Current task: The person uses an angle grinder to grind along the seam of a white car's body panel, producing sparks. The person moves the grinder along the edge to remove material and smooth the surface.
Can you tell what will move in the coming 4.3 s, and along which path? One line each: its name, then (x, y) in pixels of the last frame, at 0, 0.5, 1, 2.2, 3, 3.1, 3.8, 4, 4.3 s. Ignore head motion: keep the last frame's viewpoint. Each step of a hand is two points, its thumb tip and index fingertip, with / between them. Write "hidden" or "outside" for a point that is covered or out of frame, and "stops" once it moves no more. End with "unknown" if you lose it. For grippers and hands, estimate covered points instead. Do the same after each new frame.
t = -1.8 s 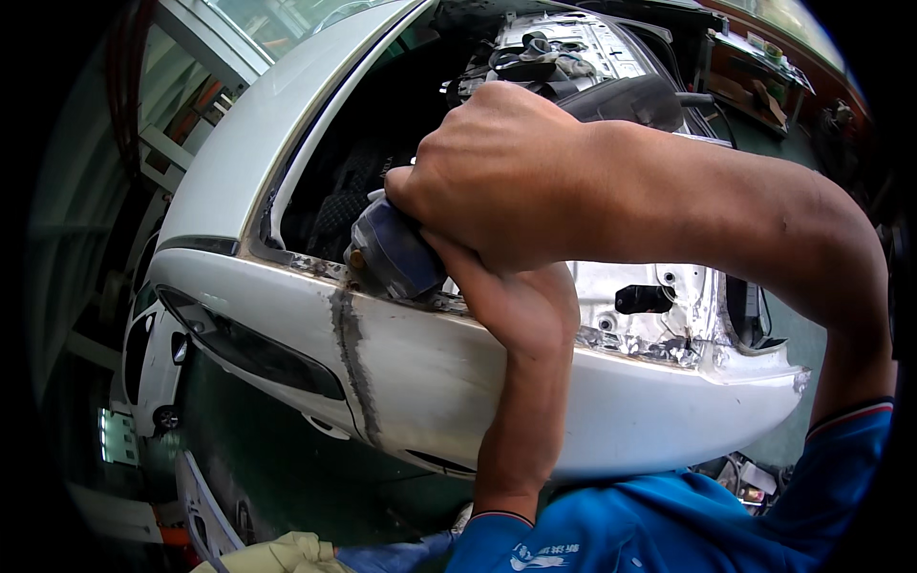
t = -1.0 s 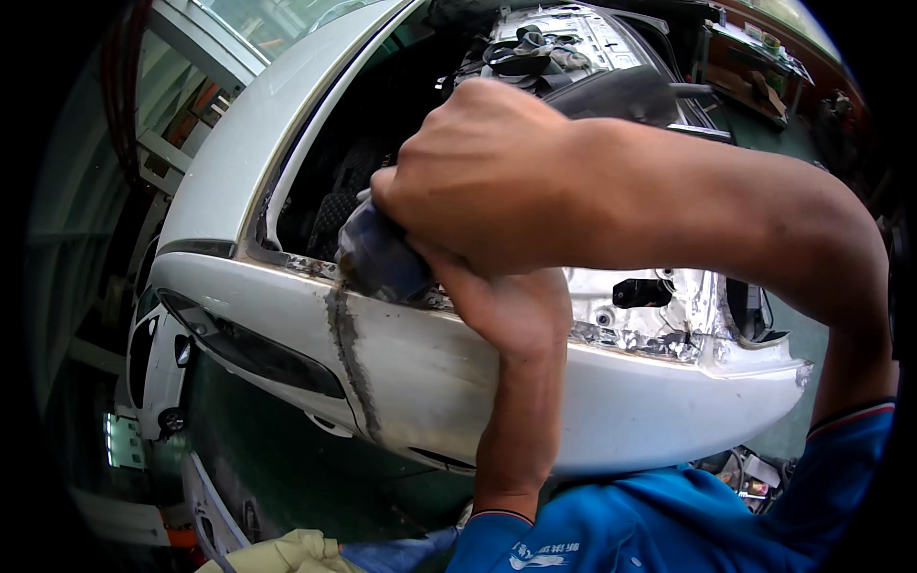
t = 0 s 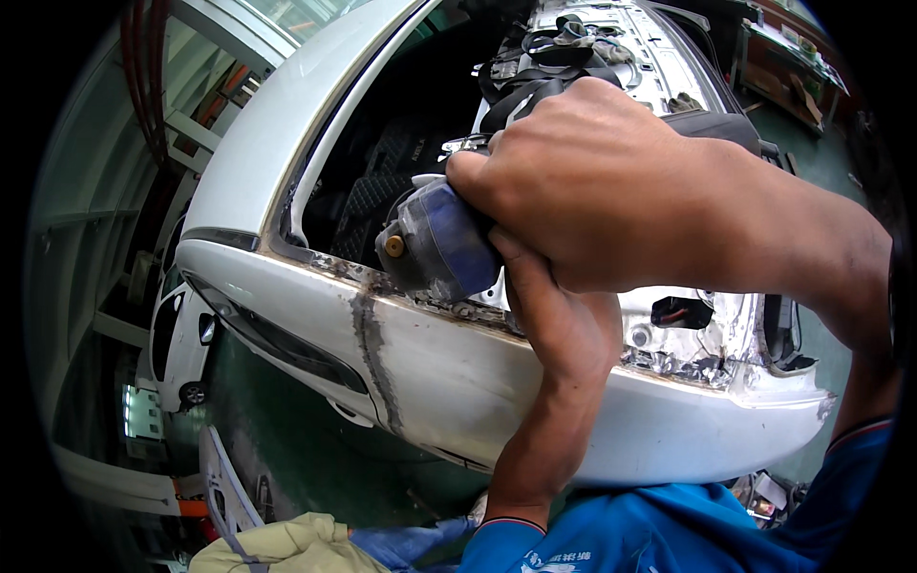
blue and black angle grinder: (447, 238) (419, 263) (418, 269) (424, 264) (428, 249) (428, 247) (393, 243) (387, 248) (385, 252)
left hand: (485, 244)/(501, 169) (456, 269)/(479, 190) (456, 267)/(474, 189) (467, 261)/(484, 184) (471, 255)/(482, 167) (470, 250)/(483, 163) (419, 235)/(445, 159) (415, 242)/(430, 163) (415, 246)/(428, 164)
right hand: (537, 222)/(521, 189) (483, 222)/(482, 196) (471, 236)/(475, 214) (479, 223)/(477, 196) (504, 212)/(484, 184) (509, 212)/(488, 183) (472, 214)/(450, 187) (461, 213)/(447, 188) (460, 214)/(445, 191)

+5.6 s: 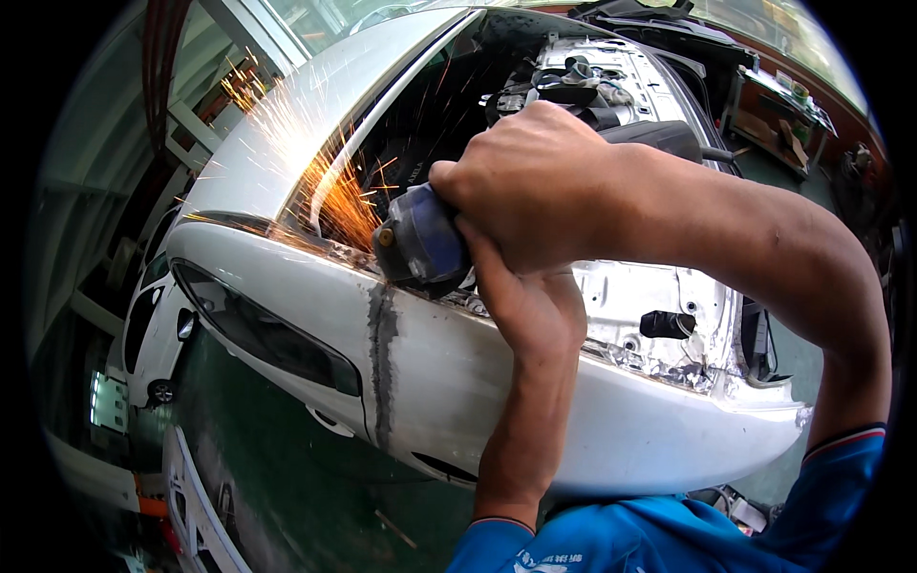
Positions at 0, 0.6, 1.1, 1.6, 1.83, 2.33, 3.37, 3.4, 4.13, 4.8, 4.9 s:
blue and black angle grinder: (427, 233) (421, 216) (406, 222) (393, 231) (395, 232) (382, 238) (395, 238) (398, 233) (410, 213) stops
left hand: (459, 227)/(476, 168) (446, 203)/(481, 149) (430, 209)/(459, 156) (421, 213)/(437, 164) (424, 211)/(434, 169) (404, 225)/(426, 163) (416, 229)/(435, 163) (416, 230)/(435, 163) (433, 199)/(456, 151) (435, 205)/(452, 155) (434, 209)/(456, 158)
right hand: (502, 218)/(485, 191) (497, 208)/(476, 178) (488, 211)/(472, 184) (464, 211)/(455, 189) (464, 211)/(463, 194) (453, 209)/(449, 197) (464, 210)/(448, 193) (465, 208)/(449, 192) (480, 192)/(465, 173) stops

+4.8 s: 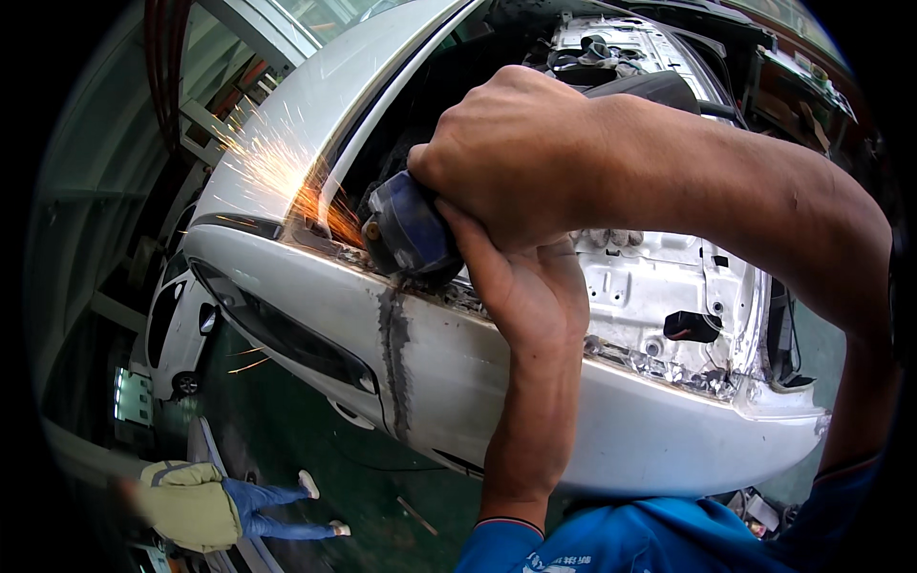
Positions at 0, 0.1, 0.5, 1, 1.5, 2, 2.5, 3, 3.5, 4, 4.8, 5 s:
blue and black angle grinder: (413, 222) (409, 222) (406, 215) (403, 221) (391, 220) (389, 228) (391, 218) (387, 242) (380, 251) (375, 255) (396, 254) (400, 247)
left hand: (438, 211)/(456, 151) (436, 215)/(461, 154) (435, 202)/(462, 140) (422, 207)/(457, 147) (409, 207)/(436, 140) (412, 214)/(435, 155) (417, 206)/(437, 140) (416, 227)/(440, 160) (431, 228)/(430, 178) (417, 242)/(425, 180) (448, 240)/(445, 177) (450, 238)/(448, 178)
right hand: (488, 200)/(470, 177) (486, 199)/(471, 177) (486, 191)/(466, 162) (484, 199)/(460, 173) (469, 194)/(447, 170) (464, 199)/(452, 177) (458, 187)/(439, 160) (466, 208)/(454, 191) unknown

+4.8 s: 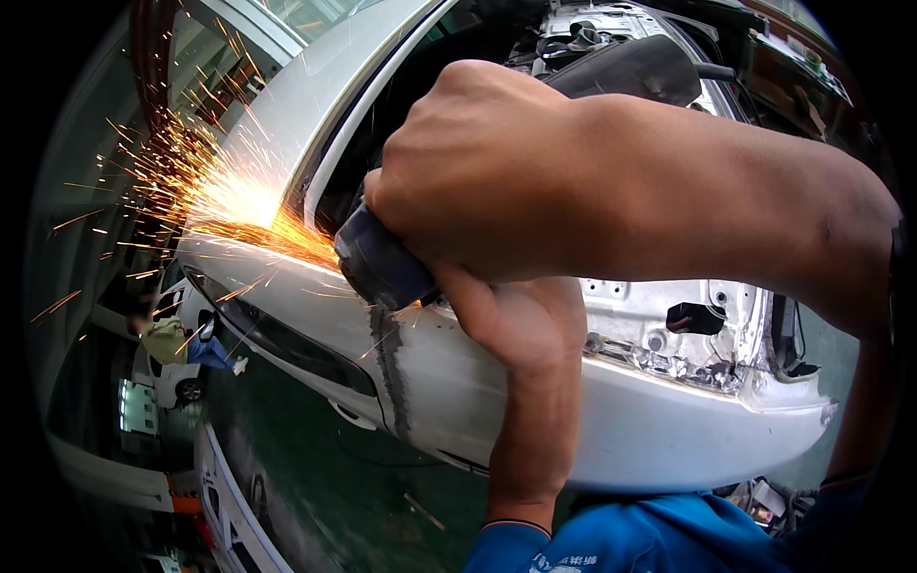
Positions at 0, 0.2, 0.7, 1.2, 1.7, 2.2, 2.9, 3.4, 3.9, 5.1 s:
blue and black angle grinder: (383, 258) (386, 250) (391, 249) (374, 265) (390, 228) (396, 236) (370, 251) (368, 251) (412, 205) (456, 191)
left hand: (436, 241)/(430, 174) (438, 239)/(434, 175) (450, 236)/(439, 174) (441, 236)/(433, 175) (426, 222)/(443, 150) (426, 232)/(435, 157) (428, 231)/(430, 168) (402, 232)/(418, 169) (453, 205)/(479, 130) (488, 215)/(520, 158)

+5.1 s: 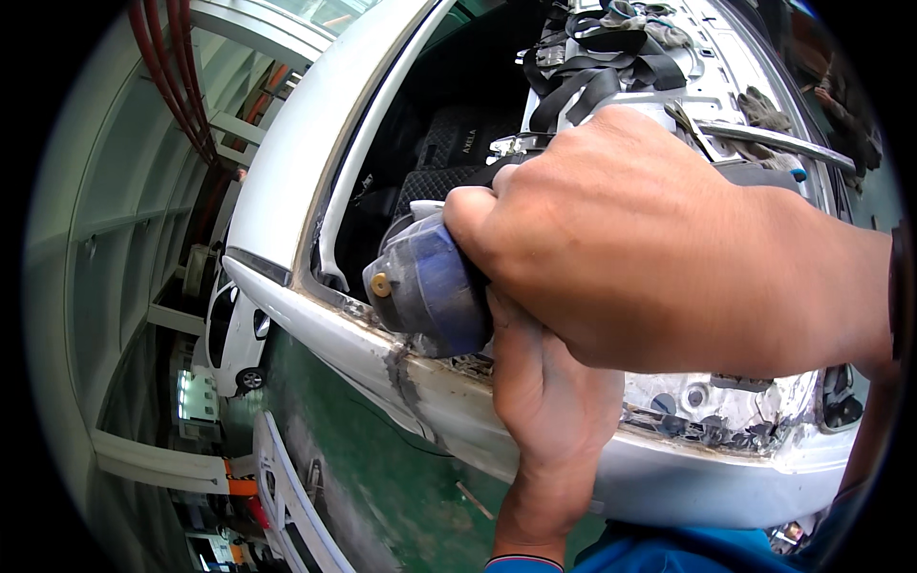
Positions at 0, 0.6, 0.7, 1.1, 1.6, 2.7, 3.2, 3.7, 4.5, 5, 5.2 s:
blue and black angle grinder: (434, 284) (409, 305) (405, 309) (401, 309) (377, 325) (348, 342) (349, 351) (369, 323) (372, 313) (345, 291) (335, 301)
left hand: (473, 316)/(529, 208) (444, 293)/(477, 190) (438, 296)/(472, 191) (434, 295)/(459, 198) (414, 293)/(431, 220) (397, 306)/(411, 225) (403, 309)/(419, 226) (418, 302)/(440, 214) (397, 312)/(421, 204) (345, 287)/(391, 186) (335, 295)/(379, 193)
right hand: (547, 282)/(544, 239) (498, 256)/(467, 229) (491, 256)/(458, 229) (484, 256)/(450, 230) (458, 272)/(439, 252) (427, 280)/(419, 270) (411, 282)/(410, 280) (420, 259)/(417, 252) (439, 263)/(426, 235) (413, 256)/(395, 220) (400, 265)/(379, 231)

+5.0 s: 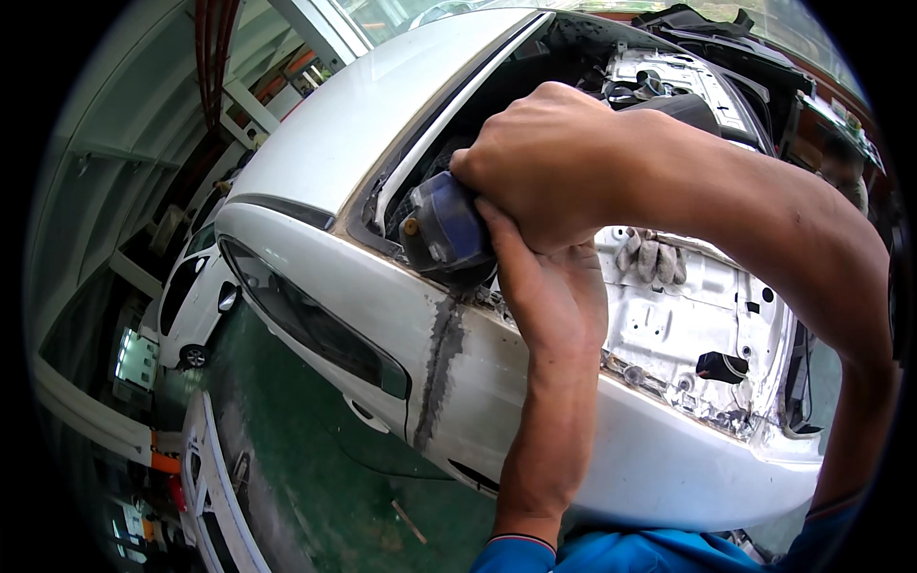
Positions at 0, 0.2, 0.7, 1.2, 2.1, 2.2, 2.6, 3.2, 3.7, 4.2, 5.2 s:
blue and black angle grinder: (450, 221) (441, 225) (426, 235) (448, 217) (410, 239) (408, 239) (416, 231) (405, 240) (424, 225) (404, 247) (429, 233)
left hand: (479, 205)/(511, 155) (469, 208)/(502, 155) (457, 215)/(483, 164) (480, 201)/(505, 145) (427, 222)/(456, 167) (429, 222)/(455, 161) (440, 216)/(464, 169) (429, 219)/(455, 180) (444, 208)/(478, 144) (423, 229)/(450, 174) (462, 217)/(489, 165)
right hand: (524, 206)/(509, 179) (518, 207)/(498, 181) (508, 207)/(494, 191) (528, 191)/(508, 170) (479, 203)/(472, 184) (475, 203)/(472, 184) (476, 205)/(485, 184) (488, 198)/(484, 184) (483, 186)/(486, 171) (468, 210)/(477, 192) (525, 190)/(530, 175)

